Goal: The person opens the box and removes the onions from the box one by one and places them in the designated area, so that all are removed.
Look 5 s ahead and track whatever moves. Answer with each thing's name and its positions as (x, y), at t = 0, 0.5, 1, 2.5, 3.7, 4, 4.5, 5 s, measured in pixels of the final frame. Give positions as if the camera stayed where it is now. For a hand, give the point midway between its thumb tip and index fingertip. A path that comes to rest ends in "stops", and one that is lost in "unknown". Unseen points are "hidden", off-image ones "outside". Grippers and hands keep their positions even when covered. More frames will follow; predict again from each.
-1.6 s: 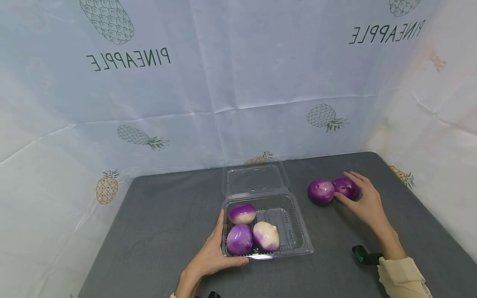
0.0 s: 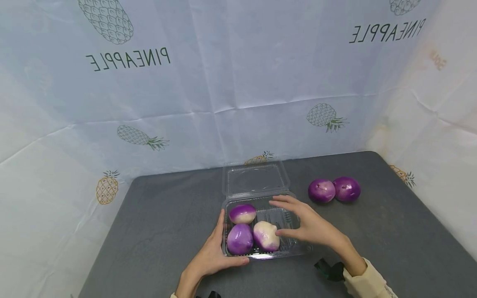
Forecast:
purple onion with cream underside: (266, 236) (266, 236) (266, 235) (270, 228) (275, 217) (278, 215) (280, 213) (288, 208)
right hand: (273, 220) (262, 231) (258, 238) (264, 227) (272, 218) (275, 218) (278, 216) (288, 209)

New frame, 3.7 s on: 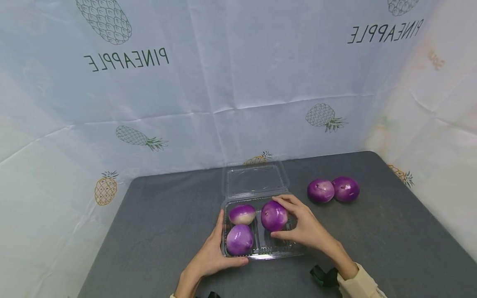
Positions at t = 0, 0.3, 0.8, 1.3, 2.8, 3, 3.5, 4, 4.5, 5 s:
purple onion with cream underside: (274, 217) (277, 216) (279, 214) (287, 208) (352, 191) (360, 188) (374, 185) (378, 185) (371, 188) (370, 190)
right hand: (272, 219) (274, 218) (277, 216) (287, 210) (353, 194) (362, 191) (378, 186) (382, 186) (375, 189) (373, 190)

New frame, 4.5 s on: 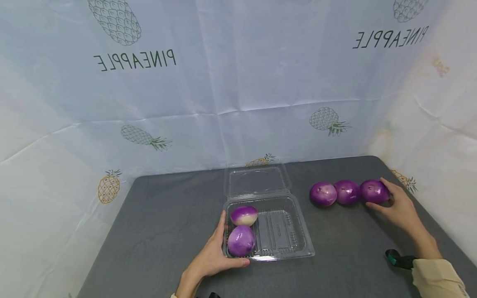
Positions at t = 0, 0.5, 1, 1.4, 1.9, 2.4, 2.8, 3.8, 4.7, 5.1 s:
right hand: (378, 193) (376, 194) (380, 195) (383, 192) (377, 189) (345, 190) (319, 194) (249, 228) (236, 240) (236, 242)

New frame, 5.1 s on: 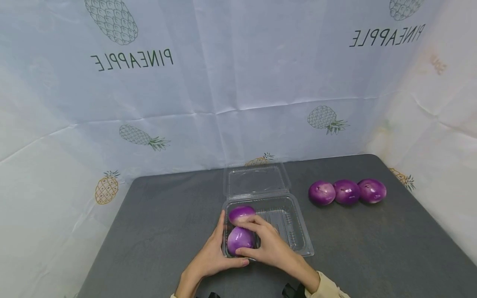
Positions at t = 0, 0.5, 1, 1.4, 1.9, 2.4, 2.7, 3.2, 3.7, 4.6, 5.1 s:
violet and white onion: (241, 241) (241, 241) (241, 241) (245, 240) (256, 238) (262, 237) (264, 235) (264, 233) (266, 227) (279, 218) (295, 216)
right hand: (234, 241) (236, 242) (234, 243) (238, 242) (248, 241) (253, 243) (258, 239) (260, 236) (263, 230) (277, 221) (294, 219)

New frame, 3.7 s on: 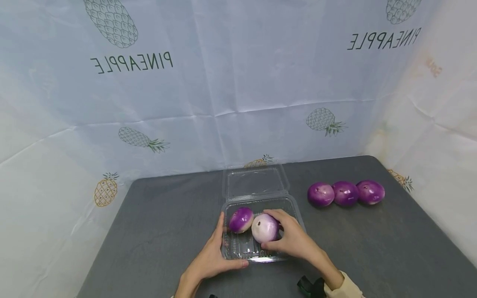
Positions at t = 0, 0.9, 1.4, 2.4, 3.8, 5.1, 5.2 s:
violet and white onion: (265, 228) (279, 219) (294, 217) (327, 215) (343, 219) stops
right hand: (262, 232) (276, 222) (294, 220) (329, 219) (345, 223) (345, 216) (344, 214)

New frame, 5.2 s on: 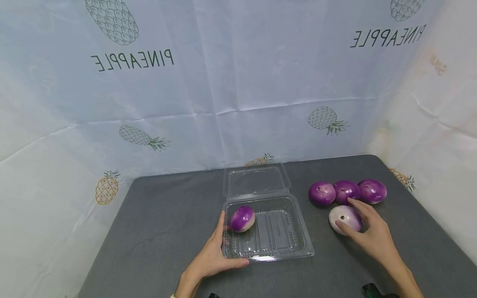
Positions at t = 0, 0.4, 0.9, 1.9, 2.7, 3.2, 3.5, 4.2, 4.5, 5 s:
small purple onion: (242, 219) (242, 219) (242, 219) (242, 219) (243, 220) (243, 224) (242, 225) (244, 224) (252, 222) (275, 219)
right hand: (346, 214) (337, 209) (305, 210) (252, 215) (241, 219) (240, 226) (239, 228) (240, 227) (248, 224) (272, 221)

